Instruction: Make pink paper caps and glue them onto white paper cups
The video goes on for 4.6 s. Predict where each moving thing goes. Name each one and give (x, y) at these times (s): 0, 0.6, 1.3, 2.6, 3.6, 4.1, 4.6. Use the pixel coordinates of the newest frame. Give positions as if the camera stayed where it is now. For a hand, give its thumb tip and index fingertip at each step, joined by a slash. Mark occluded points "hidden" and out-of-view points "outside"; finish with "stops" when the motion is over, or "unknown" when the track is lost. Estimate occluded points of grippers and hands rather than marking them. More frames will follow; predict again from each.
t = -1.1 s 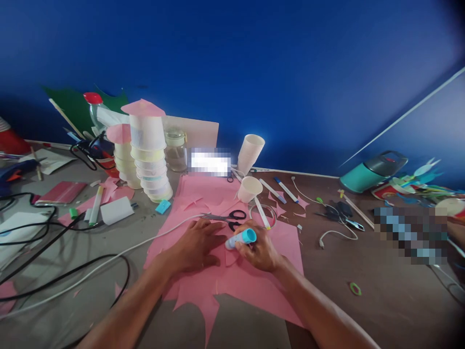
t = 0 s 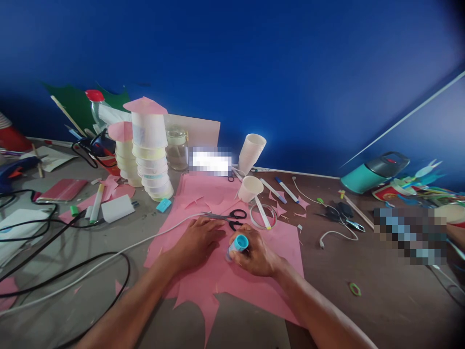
blue and white glue stick: (238, 246) (240, 235) (242, 240) (240, 244) (243, 235) stops
right hand: (233, 248)/(239, 253) (234, 237)/(235, 245) (239, 241)/(241, 246) (236, 244)/(240, 249) (239, 238)/(241, 242) (239, 237)/(242, 241) (236, 237)/(237, 237)

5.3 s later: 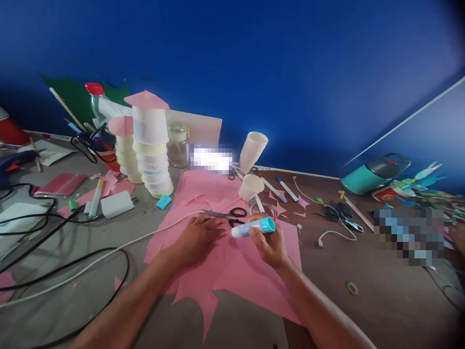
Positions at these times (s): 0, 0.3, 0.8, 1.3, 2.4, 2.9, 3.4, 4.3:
blue and white glue stick: (254, 228) (240, 237) (241, 234) (247, 228) (246, 230) (257, 226) (250, 234) (239, 235)
right hand: (247, 228)/(246, 226) (233, 240)/(236, 244) (238, 234)/(238, 234) (242, 226)/(241, 227) (243, 227)/(243, 227) (249, 221)/(251, 230) (242, 227)/(249, 236) (233, 234)/(234, 240)

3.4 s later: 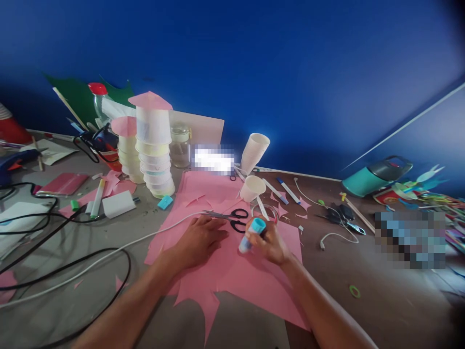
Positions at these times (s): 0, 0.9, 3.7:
blue and white glue stick: (251, 236) (240, 236) (246, 241)
right hand: (244, 228)/(251, 237) (234, 235)/(236, 241) (241, 240)/(248, 247)

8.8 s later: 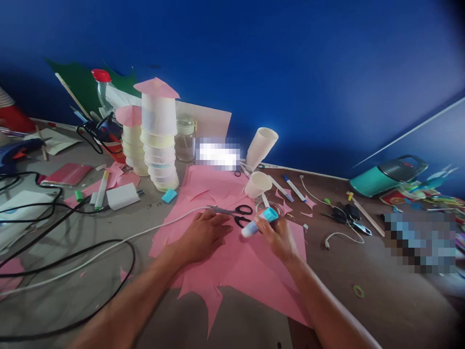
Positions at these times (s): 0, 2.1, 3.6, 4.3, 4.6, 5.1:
blue and white glue stick: (260, 222) (248, 228) (249, 240) (281, 191) (292, 191) (288, 195)
left hand: (222, 239)/(233, 233) (221, 239)/(233, 232) (221, 238)/(233, 232) (218, 236)/(231, 230) (217, 235)/(230, 230) (216, 232)/(228, 222)
right hand: (253, 217)/(251, 230) (241, 225)/(244, 233) (242, 231)/(252, 243) (284, 205)/(273, 193) (288, 195)/(296, 186) (284, 195)/(284, 196)

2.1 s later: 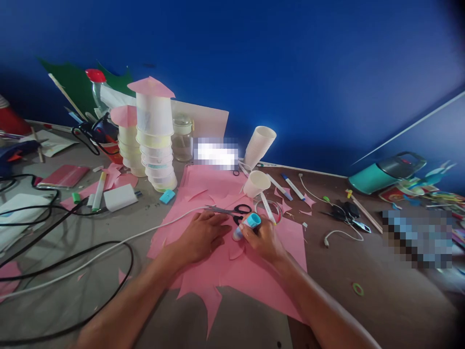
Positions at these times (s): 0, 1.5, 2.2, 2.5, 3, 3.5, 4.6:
blue and white glue stick: (247, 227) (248, 239) (280, 189) (291, 190) (287, 193) (278, 192) (286, 192)
left hand: (220, 239)/(232, 231) (220, 237)/(232, 231) (217, 236)/(230, 229) (216, 235)/(229, 229) (215, 231)/(227, 222) (218, 233)/(224, 226) (214, 234)/(216, 226)
right hand: (239, 225)/(243, 232) (241, 230)/(251, 242) (282, 204)/(272, 192) (287, 194)/(295, 184) (283, 193)/(283, 194) (275, 195)/(277, 194) (262, 216)/(255, 208)

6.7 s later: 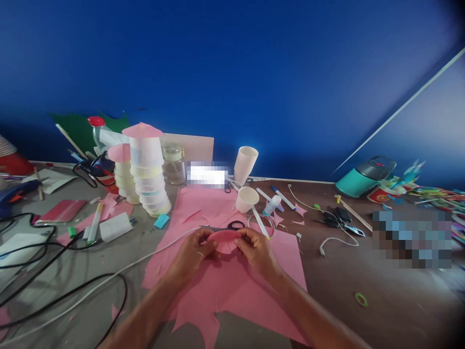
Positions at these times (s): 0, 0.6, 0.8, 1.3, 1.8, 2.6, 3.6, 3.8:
left hand: (222, 240)/(219, 241) (221, 243)/(215, 247) (222, 241)/(217, 247) (223, 238)/(216, 240) (222, 240)/(214, 234) (224, 239)/(218, 252) stops
right hand: (234, 239)/(232, 240) (232, 237)/(233, 240) (232, 235)/(232, 239) (225, 244)/(224, 237) (224, 247)/(229, 228) (225, 245)/(232, 225) unknown

